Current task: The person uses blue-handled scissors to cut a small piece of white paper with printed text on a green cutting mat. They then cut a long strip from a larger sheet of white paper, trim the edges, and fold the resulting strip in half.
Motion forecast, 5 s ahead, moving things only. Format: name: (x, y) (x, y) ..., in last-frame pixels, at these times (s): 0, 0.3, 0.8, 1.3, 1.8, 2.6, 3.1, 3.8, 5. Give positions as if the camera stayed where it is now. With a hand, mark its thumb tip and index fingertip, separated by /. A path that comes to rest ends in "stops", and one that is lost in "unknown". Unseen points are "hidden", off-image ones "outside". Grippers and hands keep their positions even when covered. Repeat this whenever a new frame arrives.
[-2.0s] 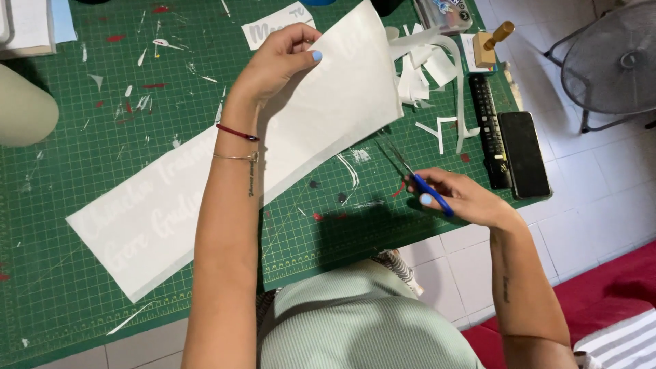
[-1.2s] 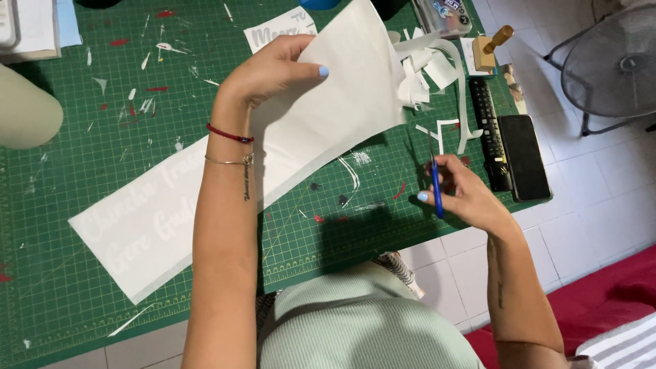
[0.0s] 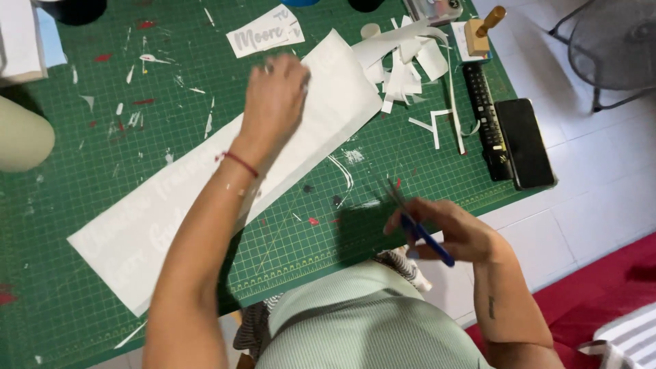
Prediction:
blue-handled scissors: (412, 223) (404, 180) (422, 157) stops
white paper offcut with thin tail: (377, 46) (377, 46) (377, 46) (376, 24) (377, 5) (391, 23) (389, 29) (402, 38) (402, 38)
left hand: (300, 85)/(303, 81) (326, 129)/(321, 102) (341, 120)/(338, 94) (338, 120)/(337, 91) (351, 108)/(350, 81) (395, 69)/(391, 53) (374, 52)/(377, 40) (298, 126)/(287, 99) (307, 131)/(284, 100)
right hand: (406, 252)/(394, 228) (416, 200)/(403, 165) (412, 142)/(396, 121) (400, 16)/(410, 17) (400, 1)/(417, 10) (408, 43)/(420, 55) (417, 47)/(415, 32) (285, 129)/(282, 97) (336, 122)/(352, 97)

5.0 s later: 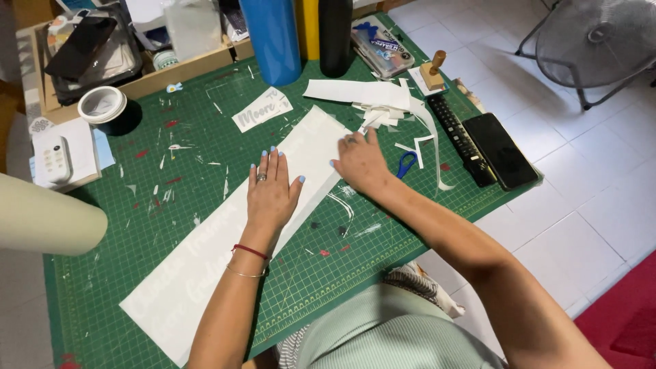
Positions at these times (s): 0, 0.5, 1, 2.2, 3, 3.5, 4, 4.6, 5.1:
left hand: (303, 176)/(282, 156) (303, 176)/(282, 155) (331, 182)/(327, 157) (333, 139)/(333, 128) (326, 133)/(326, 124) (324, 127)/(321, 117) stops
right hand: (327, 165)/(337, 143) (315, 194)/(319, 158) (345, 180)/(350, 155) (346, 173)/(350, 155) (350, 139)/(343, 136) (350, 141)/(342, 136) (351, 137)/(344, 135) (356, 111)/(352, 112) (369, 111)/(359, 110)

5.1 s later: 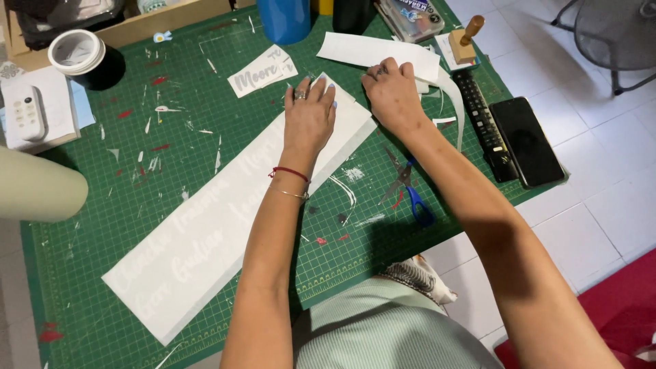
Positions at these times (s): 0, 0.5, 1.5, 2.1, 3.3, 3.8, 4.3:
left hand: (333, 103)/(332, 87) (341, 114)/(345, 101) (346, 106)/(346, 92) (346, 103)/(339, 84) (351, 146)/(339, 119) (339, 135)/(327, 108) (351, 176)/(342, 143)
right hand: (383, 87)/(372, 85) (361, 103)/(359, 103) (357, 115)/(350, 112) stops

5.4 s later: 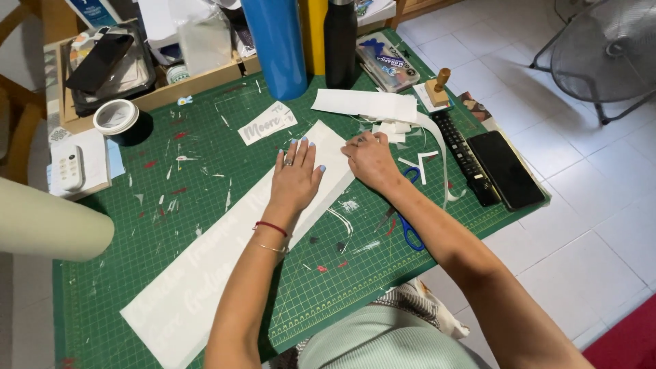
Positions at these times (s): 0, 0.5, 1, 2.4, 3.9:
left hand: (324, 168)/(313, 148) (346, 204)/(338, 178) (339, 217)/(332, 188) (345, 192)/(333, 167) (297, 178)/(286, 156)
right hand: (351, 155)/(344, 153) (350, 155)/(344, 153) (350, 154)/(344, 152) (351, 155)/(345, 153) (323, 117)/(321, 121)

